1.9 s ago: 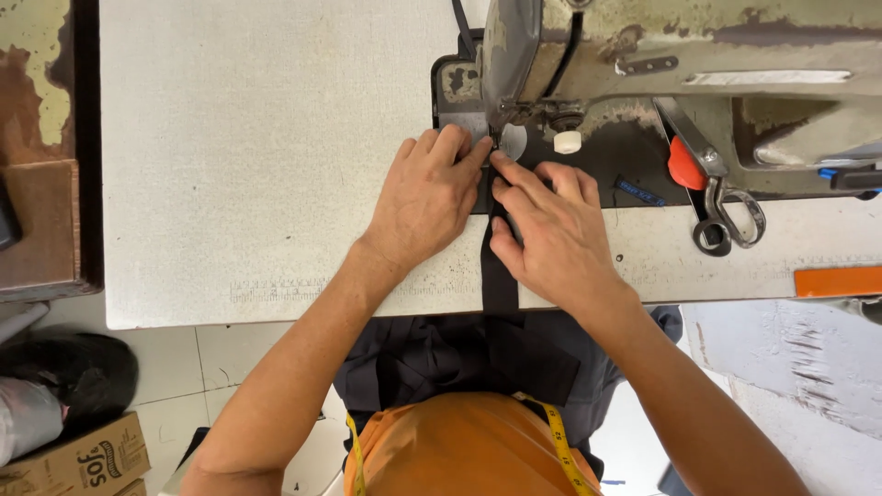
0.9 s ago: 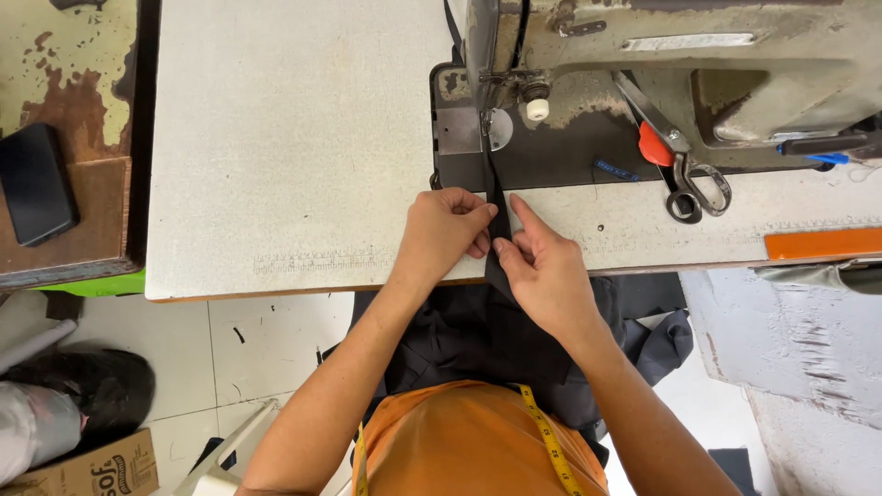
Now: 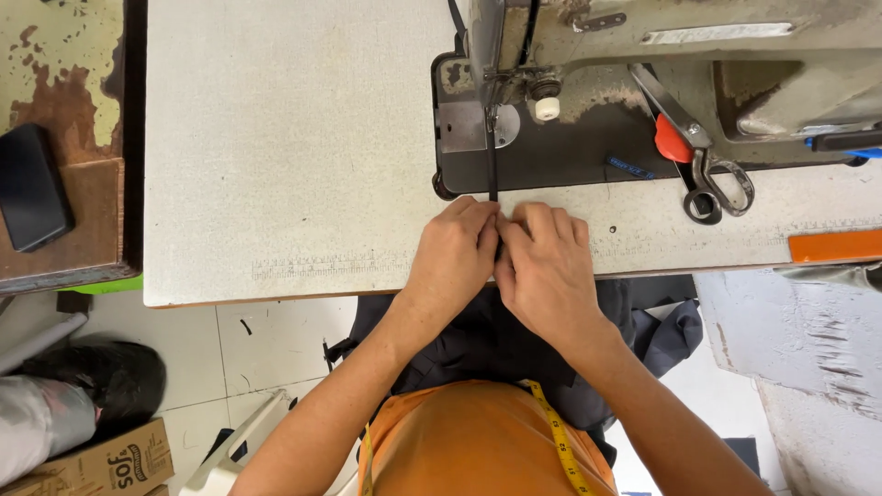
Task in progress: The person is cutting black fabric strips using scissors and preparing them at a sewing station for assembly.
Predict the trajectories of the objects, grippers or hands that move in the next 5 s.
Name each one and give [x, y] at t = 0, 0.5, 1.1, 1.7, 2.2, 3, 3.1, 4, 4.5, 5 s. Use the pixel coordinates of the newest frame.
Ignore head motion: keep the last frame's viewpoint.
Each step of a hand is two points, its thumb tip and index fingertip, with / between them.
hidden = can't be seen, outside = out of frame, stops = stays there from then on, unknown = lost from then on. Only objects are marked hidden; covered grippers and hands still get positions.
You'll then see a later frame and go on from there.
black fabric strip: [493, 190] [492, 170] [486, 169] [491, 208] [503, 211] [492, 176] [492, 175] [490, 166] [487, 169] [490, 180]
left hand: [491, 218]/[497, 209] [472, 148]/[481, 128] [471, 150]/[482, 128] [465, 189]/[478, 186] [498, 203]/[496, 206] [487, 203]/[494, 196] [488, 204]/[494, 197] [467, 148]/[482, 129] [466, 152]/[483, 130] [463, 170]/[476, 154]
right hand: [508, 252]/[499, 224] [503, 243]/[495, 212] [496, 199]/[493, 169] [498, 207]/[519, 166] [509, 240]/[513, 199] [509, 251]/[495, 212] [507, 250]/[495, 216] [497, 234]/[491, 202] [494, 207]/[491, 172] [503, 185]/[505, 181]

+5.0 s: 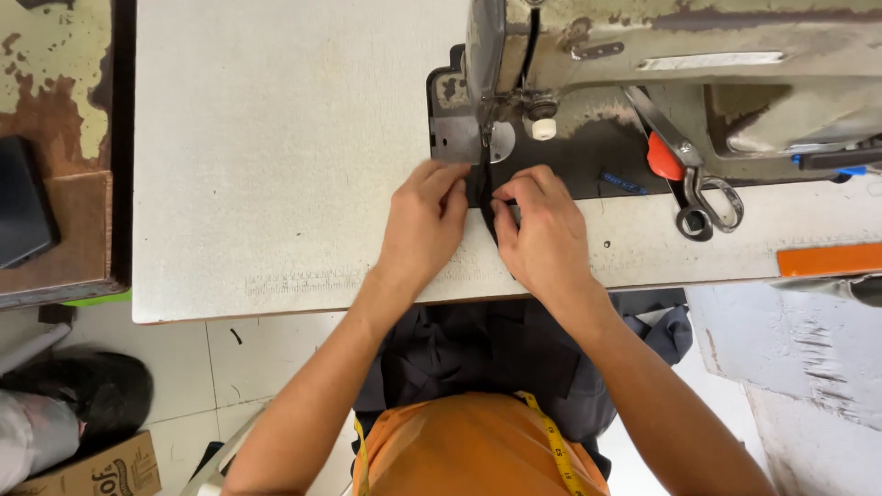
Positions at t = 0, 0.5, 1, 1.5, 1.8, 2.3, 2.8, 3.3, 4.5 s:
black fabric strip: [487, 197] [499, 220] [491, 202] [489, 188] [488, 180] stops
left hand: [460, 187]/[472, 170] [491, 212]/[490, 216] [481, 218]/[484, 212] [485, 218]/[492, 211] [485, 225]/[491, 215] [463, 168]/[477, 146] [463, 168]/[478, 145] [462, 171]/[476, 151] [482, 209]/[484, 201]
right hand: [499, 201]/[501, 197] [503, 244]/[516, 202] [506, 251]/[499, 213] [502, 252]/[494, 232] [496, 254]/[495, 234] [497, 246]/[491, 219] [493, 220]/[488, 192] [495, 199]/[492, 178] [498, 223]/[487, 199]

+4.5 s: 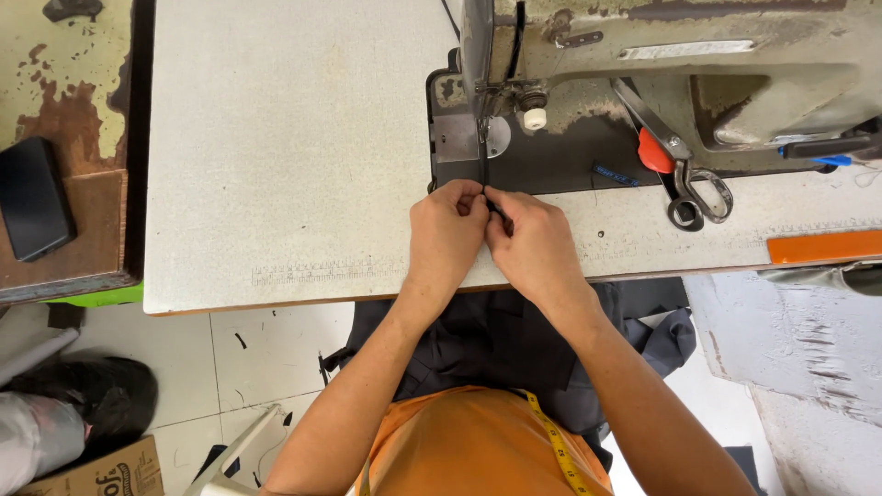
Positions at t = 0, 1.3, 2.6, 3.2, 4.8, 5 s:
black fabric strip: [484, 172] [480, 149] [482, 151] [482, 154] [459, 37] [458, 27]
left hand: [479, 199]/[481, 192] [461, 158]/[475, 137] [477, 180]/[472, 180] [480, 180]/[477, 179] [461, 153]/[472, 133] [465, 111]/[466, 105]
right hand: [494, 212]/[483, 189] [492, 216]/[487, 190] [525, 199]/[488, 164] [517, 212]/[490, 185] [527, 176]/[516, 148] unknown

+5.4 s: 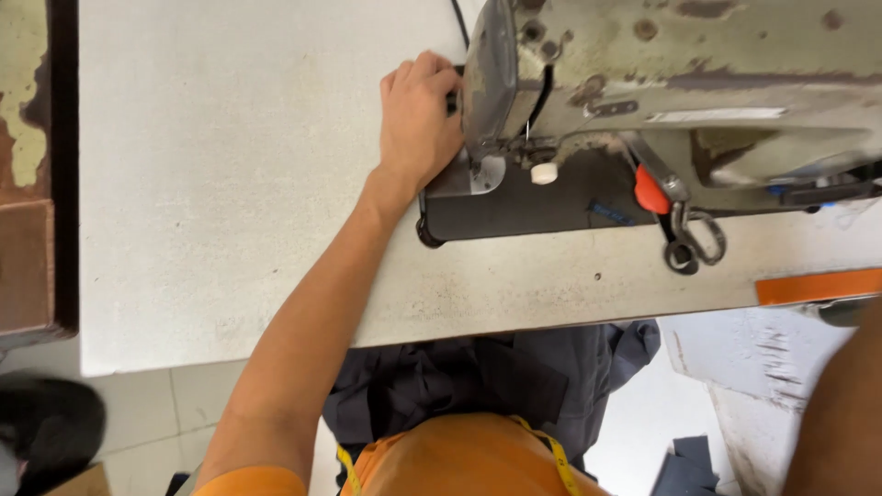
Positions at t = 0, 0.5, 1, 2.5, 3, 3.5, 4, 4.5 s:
black fabric strip: [462, 30] [379, 71] [274, 120] [421, 251] [466, 276] [457, 296] [407, 355] [464, 314]
metal tailor scissors: [675, 192] [664, 196] [515, 318] [614, 225] stops
left hand: [454, 101]/[458, 94] [378, 64]/[383, 79] [284, 145]/[296, 158] [433, 248]/[449, 263] [354, 81]/[367, 97] [363, 121]/[334, 83] [424, 299]/[415, 272] [480, 253]/[464, 211]

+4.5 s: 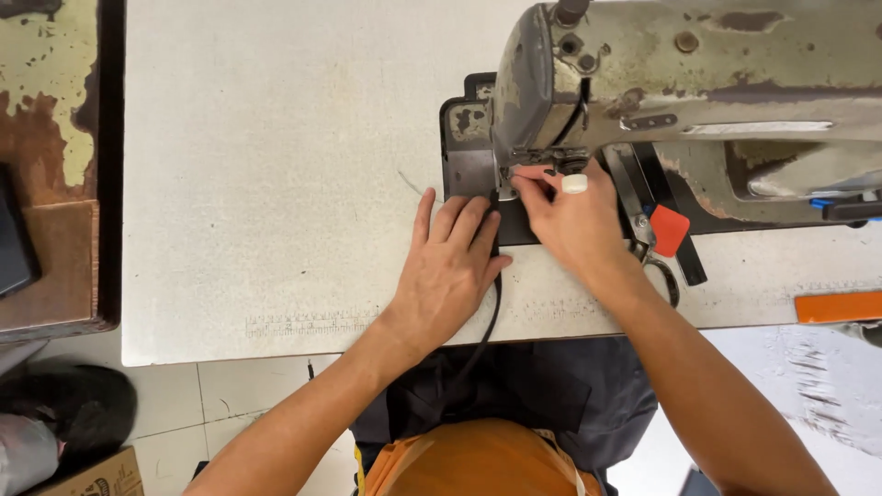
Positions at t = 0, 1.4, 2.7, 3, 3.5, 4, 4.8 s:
black fabric strip: [492, 317] [506, 325] [497, 297] [498, 297] [503, 298] stops
left hand: [509, 256]/[494, 214] [532, 257]/[505, 217] [483, 200]/[496, 185] stops
right hand: [508, 181]/[519, 173] [537, 182]/[548, 170] [518, 255]/[500, 250] stops

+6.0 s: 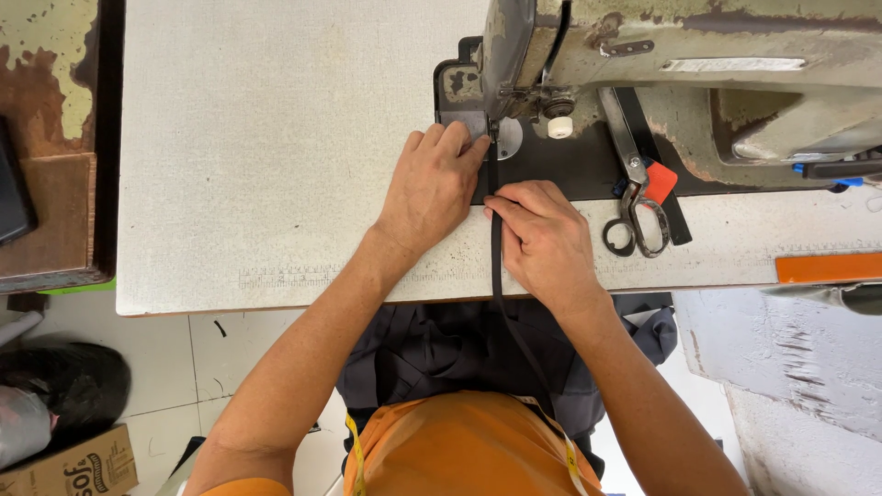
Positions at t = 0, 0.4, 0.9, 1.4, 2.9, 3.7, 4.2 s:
black fabric strip: [496, 251] [497, 248] [495, 245] [495, 237] [497, 234] [496, 199] [493, 188]

